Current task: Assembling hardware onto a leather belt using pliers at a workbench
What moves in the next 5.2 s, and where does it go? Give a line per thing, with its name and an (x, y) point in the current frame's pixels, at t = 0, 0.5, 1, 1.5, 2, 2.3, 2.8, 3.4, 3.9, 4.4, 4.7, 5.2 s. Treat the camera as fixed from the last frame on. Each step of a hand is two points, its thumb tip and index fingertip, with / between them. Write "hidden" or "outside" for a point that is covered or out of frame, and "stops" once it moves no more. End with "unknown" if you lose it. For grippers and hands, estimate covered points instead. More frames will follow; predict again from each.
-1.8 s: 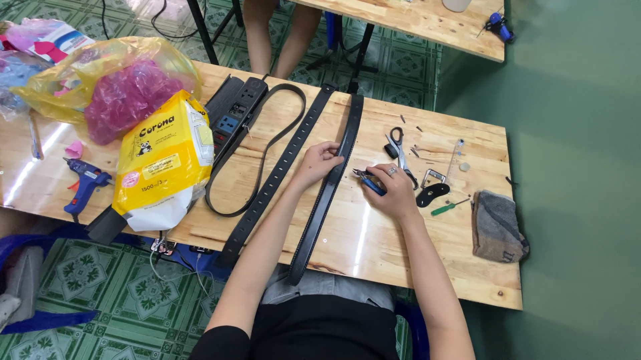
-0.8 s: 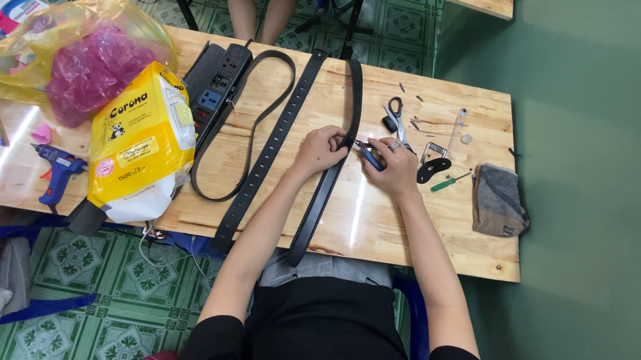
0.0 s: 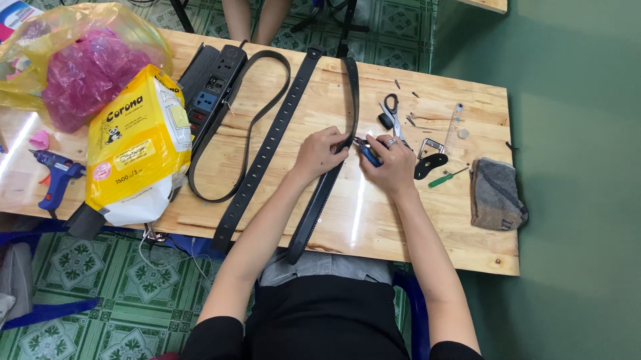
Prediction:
left hand: (346, 152)/(350, 138) (347, 151)/(352, 137) (343, 145)/(346, 132) (336, 139)/(339, 120) (338, 150)/(347, 123) (344, 151)/(348, 124) stops

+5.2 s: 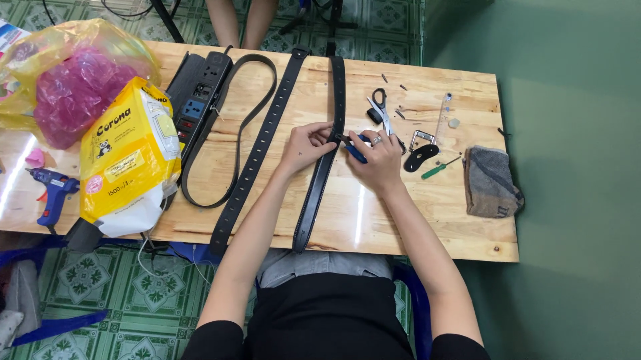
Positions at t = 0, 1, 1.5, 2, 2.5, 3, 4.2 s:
black stitched leather belt: (335, 137) (335, 135) (334, 136) (327, 125) (323, 127) (326, 131) (303, 127)
left hand: (334, 147)/(333, 123) (334, 144)/(334, 120) (334, 145)/(334, 121) (331, 130)/(321, 110) (325, 133)/(318, 106) (323, 140)/(321, 109) (306, 117)/(306, 116)

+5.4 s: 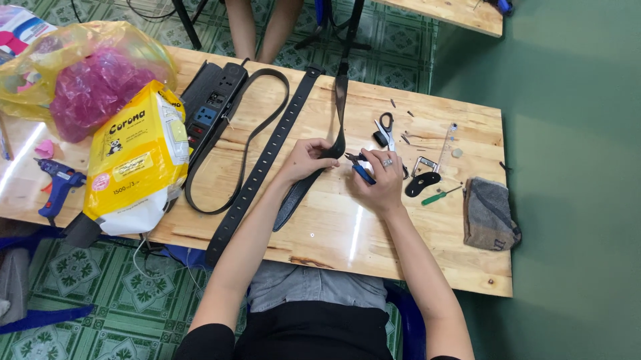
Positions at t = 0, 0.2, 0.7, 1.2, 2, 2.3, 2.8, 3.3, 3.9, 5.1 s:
black stitched leather belt: (337, 148) (343, 150) (340, 149) (342, 150) (342, 154) (342, 154) (343, 157) (342, 158) (345, 157) (342, 162)

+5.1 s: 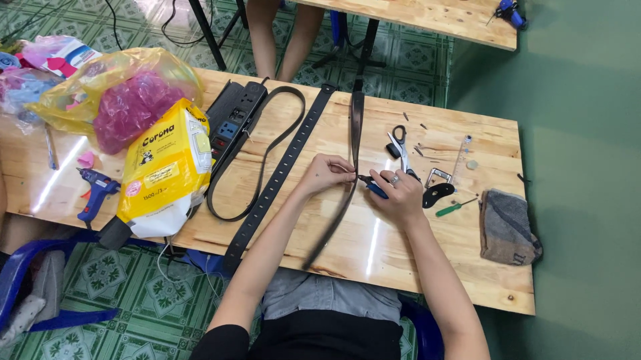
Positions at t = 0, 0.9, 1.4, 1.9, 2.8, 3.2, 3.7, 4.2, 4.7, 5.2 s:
black stitched leather belt: (356, 173) (353, 175) (356, 171) (358, 171) (357, 172) (361, 162) (357, 159) stops
left hand: (355, 179)/(355, 168) (356, 180)/(352, 170) (357, 174)/(354, 166) (357, 175)/(354, 165) (361, 171)/(358, 169) (364, 167)/(362, 163) (354, 161)/(357, 165) stops
right hand: (368, 184)/(371, 173) (363, 189)/(366, 174) (365, 184)/(370, 170) (367, 183)/(371, 169) (369, 180)/(374, 170) (371, 178)/(375, 165) (368, 182)/(368, 175) (380, 172)/(376, 173) (384, 169)/(373, 169) (379, 173)/(372, 167)

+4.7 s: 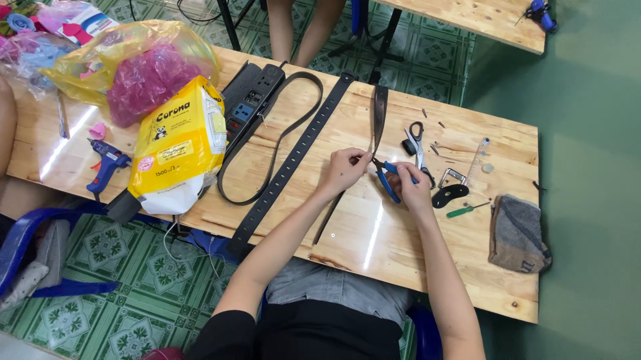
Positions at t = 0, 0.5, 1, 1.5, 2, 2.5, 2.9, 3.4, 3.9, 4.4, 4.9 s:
black stitched leather belt: (373, 154) (370, 153) (368, 150) (364, 144) (366, 147) (369, 147) stops
blue-handled cutting pliers: (389, 175) (388, 171) (392, 172) (402, 162) (391, 160) (389, 161) (386, 162) (386, 169) (387, 163) (388, 164) (387, 168)
left hand: (369, 156)/(371, 160) (368, 153)/(371, 158) (372, 154)/(369, 149) (361, 140)/(365, 143) (366, 143)/(367, 144) (368, 148)/(369, 147) (366, 156)/(368, 151) stops
right hand: (400, 165)/(389, 164) (395, 168)/(388, 162) (384, 179)/(387, 169) (403, 171)/(408, 150) (389, 172)/(388, 158) (385, 172)/(382, 160) (382, 175)/(379, 164) (391, 172)/(383, 160) (382, 174)/(376, 165) stops

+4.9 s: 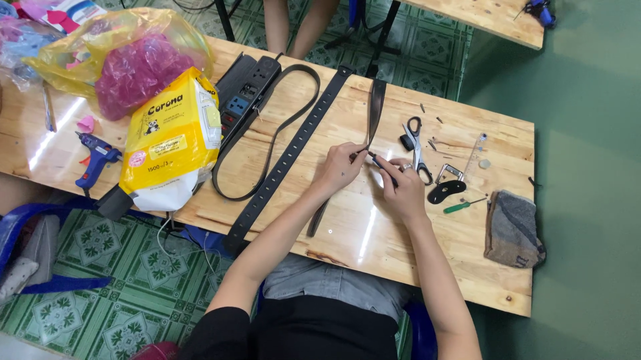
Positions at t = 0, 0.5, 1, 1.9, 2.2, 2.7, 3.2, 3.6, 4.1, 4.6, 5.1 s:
black stitched leather belt: (367, 148) (367, 148) (366, 149) (367, 148) (358, 140) (350, 136) (362, 148) (369, 152) (370, 154) (371, 154) (374, 157)
blue-handled cutting pliers: (385, 165) (383, 162) (385, 161) (385, 166) (392, 163) (389, 164) (388, 167) (389, 166) (387, 168) (402, 166) (402, 166)
left hand: (364, 154)/(368, 146) (365, 153)/(368, 145) (364, 152)/(368, 144) (365, 151)/(367, 143) (356, 138)/(359, 139) (348, 131)/(351, 134) (358, 144)/(361, 149) (363, 154)/(369, 154) (365, 156)/(371, 154) (368, 155)/(373, 155) (370, 161)/(375, 156)
right hand: (381, 171)/(376, 159) (382, 169)/(379, 157) (379, 169)/(378, 162) (380, 168)/(383, 159) (386, 169)/(390, 160) (382, 175)/(388, 165) (382, 174)/(390, 156) (368, 180)/(373, 155) (368, 182)/(373, 154) (365, 184)/(375, 152) (370, 181)/(380, 151)

